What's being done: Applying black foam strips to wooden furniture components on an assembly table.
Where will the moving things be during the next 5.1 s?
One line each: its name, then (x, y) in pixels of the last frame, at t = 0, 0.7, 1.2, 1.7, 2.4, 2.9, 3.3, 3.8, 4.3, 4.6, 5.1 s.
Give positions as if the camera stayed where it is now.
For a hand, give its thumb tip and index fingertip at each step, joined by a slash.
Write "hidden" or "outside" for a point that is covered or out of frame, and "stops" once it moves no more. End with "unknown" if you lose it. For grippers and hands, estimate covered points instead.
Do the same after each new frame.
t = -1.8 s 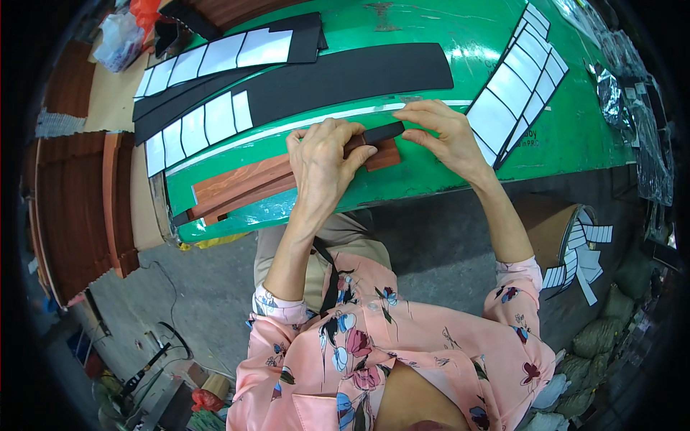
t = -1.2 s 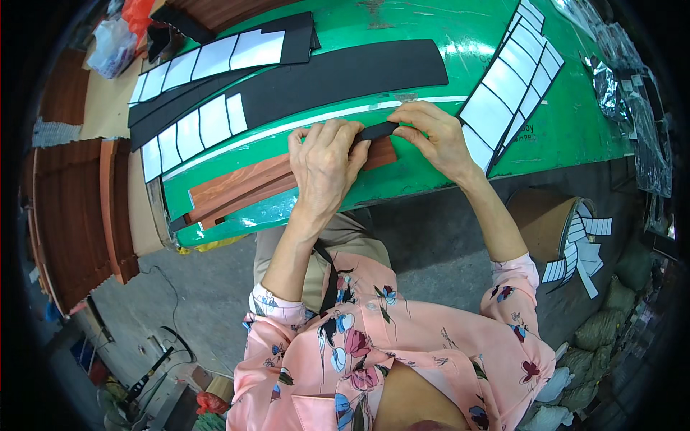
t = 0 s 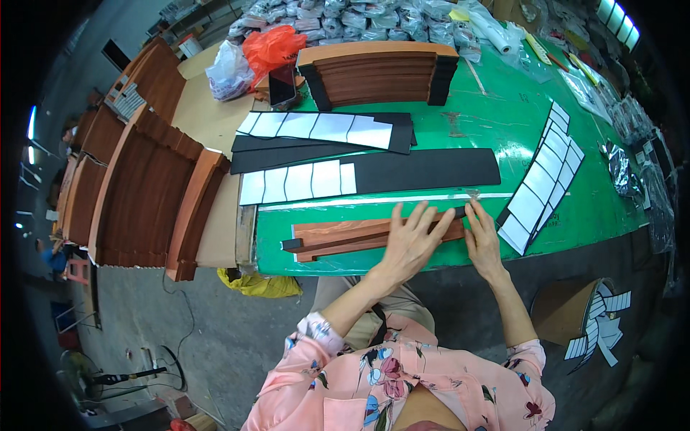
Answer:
notched wooden rail: (372, 233) (379, 230) (385, 228) (390, 192) (390, 45) (409, 48) hidden hidden hidden hidden hidden
small black foam strip: (453, 213) (459, 210) (466, 208) (485, 195) (461, 61) hidden hidden hidden hidden hidden hidden
left hand: (433, 237)/(446, 214) (285, 237)/(286, 228) (287, 237)/(291, 231) (279, 209)/(285, 205) (306, 59)/(302, 47) (273, 143)/(274, 133) (303, 263)/(301, 245) (297, 246)/(290, 229) (308, 250)/(292, 224) (318, 251)/(302, 228) (307, 202)/(312, 195)
right hand: (469, 231)/(467, 207) (465, 203)/(467, 204) (473, 203)/(471, 201) (496, 185)/(494, 177) (469, 52)/(473, 46) (492, 128)/(490, 122) (474, 236)/(474, 225) (474, 223)/(476, 209) (453, 192)/(452, 178) (366, 167)/(365, 161) (364, 163)/(362, 161)

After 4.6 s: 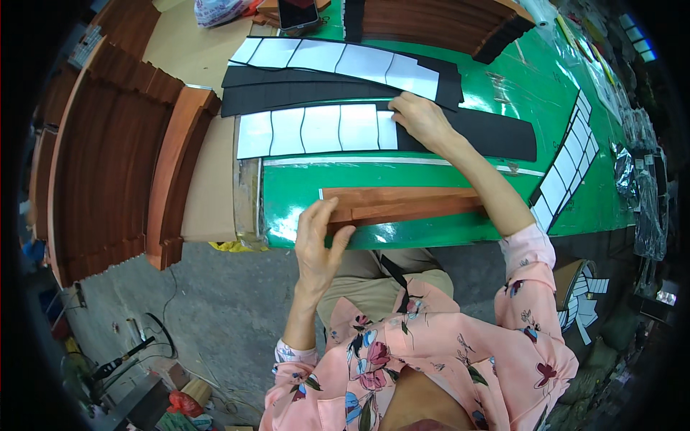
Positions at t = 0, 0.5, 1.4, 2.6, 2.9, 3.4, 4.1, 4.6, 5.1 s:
notched wooden rail: (415, 206) (410, 205) (427, 205) (440, 202) (442, 203) (433, 201) (418, 205) stops
small black foam strip: (385, 107) (376, 106) (357, 207) (327, 218) (329, 217) (339, 216) stops
left hand: (349, 228)/(329, 200) (323, 159)/(329, 149) (336, 224)/(328, 205) (343, 221)/(335, 205) (344, 222)/(334, 206) (337, 217)/(336, 202) (326, 230)/(329, 210) (390, 119)/(400, 100) (393, 115)/(400, 95)
right hand: (398, 119)/(396, 111) (393, 113)/(391, 109) (374, 205)/(364, 193) (354, 219)/(348, 206) (354, 221)/(349, 206) (370, 224)/(357, 210) (454, 142)/(450, 141) (428, 72)/(427, 67) (439, 57)/(437, 59)

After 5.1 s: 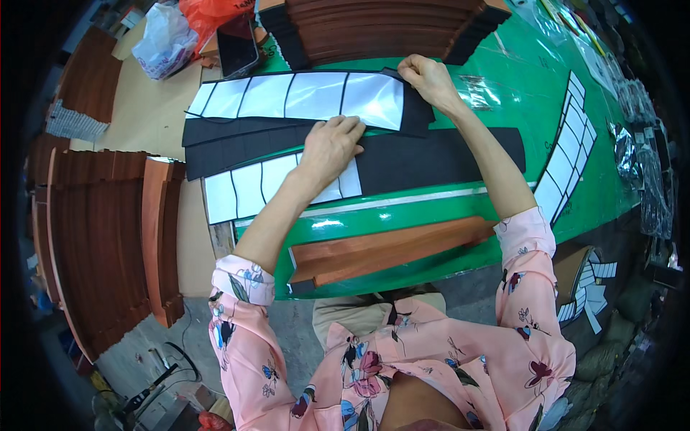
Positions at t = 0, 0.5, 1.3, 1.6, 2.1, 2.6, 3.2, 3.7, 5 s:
small black foam strip: (394, 73) (386, 81) (434, 96) (490, 185) (510, 232) (484, 226) stops
left hand: (359, 148)/(364, 125) (361, 146)/(360, 123) (367, 99)/(363, 81) (440, 178)/(444, 157) (463, 241)/(466, 226) (473, 234)/(470, 224) (473, 235)/(468, 223) (472, 234)/(467, 221) (475, 233)/(476, 225)
right hand: (404, 70)/(404, 71) (389, 89)/(390, 79) (440, 88)/(431, 91) (498, 187)/(485, 177) (507, 239)/(508, 225) (488, 232)/(491, 218) (486, 231)/(488, 219) (486, 233)/(487, 219) (495, 227)/(497, 215)

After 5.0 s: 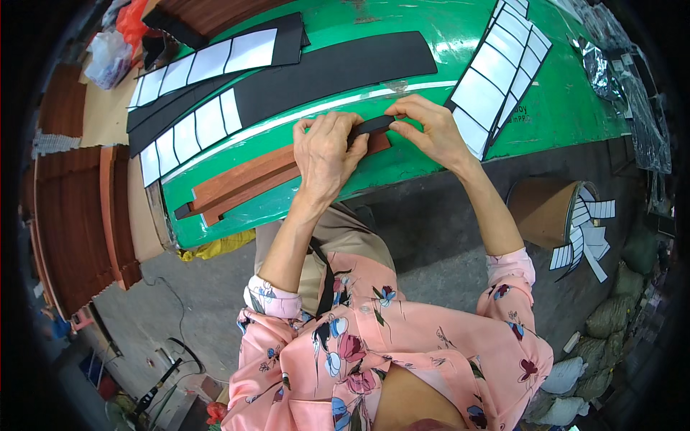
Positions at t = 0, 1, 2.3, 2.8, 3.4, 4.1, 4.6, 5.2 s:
notched wooden rail: (282, 172) (283, 170) (277, 171) outside outside hidden hidden outside
notched wooden rail: (278, 159) (278, 159) (278, 159) (278, 159) (278, 159) (278, 159) (278, 173) (261, 177)
small black foam strip: (183, 211) (183, 208) (207, 211) hidden hidden hidden hidden hidden
small black foam strip: (373, 125) (380, 125) (402, 130) hidden hidden hidden hidden hidden
left hand: (363, 137)/(357, 125) (362, 140)/(371, 128) (184, 208)/(197, 202) (118, 74)/(112, 62) (153, 8)/(150, 7) (196, 212)/(192, 199) (205, 223)/(192, 207) (192, 154)/(194, 136)
right hand: (393, 128)/(391, 113) (393, 121)/(393, 109) (406, 114)/(400, 113) outside outside (425, 112)/(424, 100) (406, 128)/(407, 112) (283, 110)/(262, 108)

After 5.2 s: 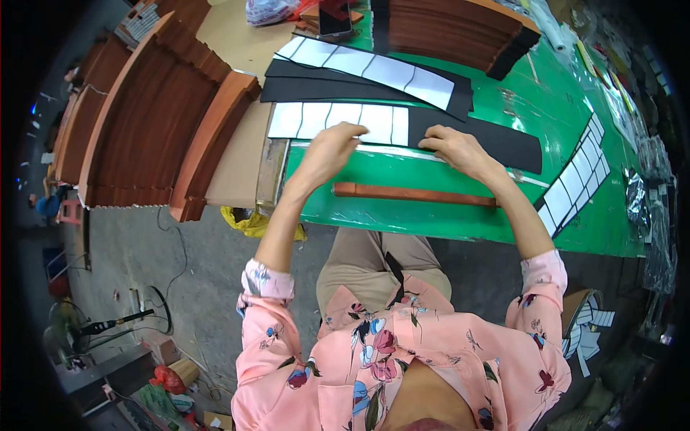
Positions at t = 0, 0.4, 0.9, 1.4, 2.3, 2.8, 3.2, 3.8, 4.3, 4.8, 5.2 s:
notched wooden rail: (420, 195) (420, 195) (420, 195) (420, 195) (428, 198) (436, 202) (437, 201) (438, 202) (429, 202) (425, 208) (425, 208)
small black foam strip: (416, 129) (412, 135) (438, 124) (424, 191) (361, 204) (345, 201) stops
left hand: (355, 144)/(362, 131) (381, 153)/(394, 148) (375, 154)/(387, 140) (415, 203)/(415, 173) (334, 204)/(323, 179) (344, 207)/(339, 195) (346, 208)/(342, 195) (347, 208)/(342, 195) (340, 213)/(345, 200) (316, 185)/(317, 167) (359, 107)/(369, 94)
right hand: (439, 154)/(425, 143) (425, 154)/(408, 150) (428, 131)/(437, 127) (423, 200)/(427, 168) (371, 216)/(368, 199) (362, 209)/(357, 195) (361, 208)/(355, 194) (361, 208)/(355, 194) (369, 212)/(357, 203) (432, 142)/(425, 134) (440, 113)/(442, 103)

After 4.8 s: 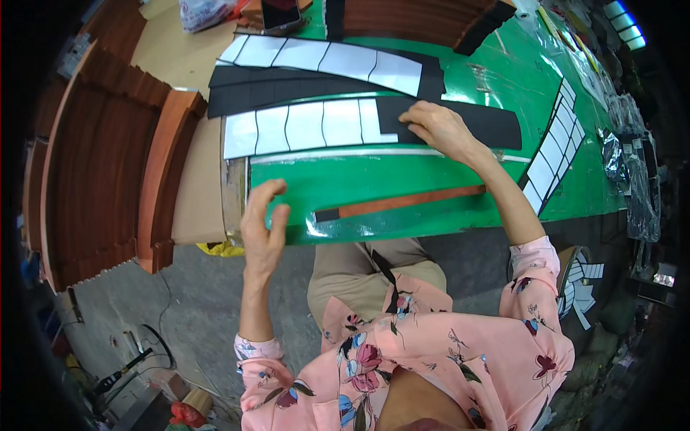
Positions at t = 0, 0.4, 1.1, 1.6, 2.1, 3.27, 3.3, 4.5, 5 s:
small black foam strip: hidden hidden hidden (420, 96) (422, 95) (448, 84) (451, 85) (480, 224) (485, 228)
white backing sheet with black foam: (348, 60) (349, 62) (350, 61) (348, 61) (348, 61) (347, 62) (346, 62) (382, 68) (382, 68)
left hand: (290, 204)/(287, 184) (322, 102)/(332, 85) (381, 89)/(398, 82) (385, 94)/(401, 85) (386, 94)/(404, 85) (384, 95)/(404, 82) (383, 93)/(404, 79) (471, 233)/(463, 233) (469, 228)/(464, 222)
right hand: (410, 131)/(401, 123) (412, 96)/(413, 85) (435, 100)/(422, 89) (421, 94)/(405, 90) (434, 101)/(419, 89) (446, 91)/(454, 76) (451, 92)/(459, 77) (487, 246)/(495, 217) (496, 233)/(498, 222)

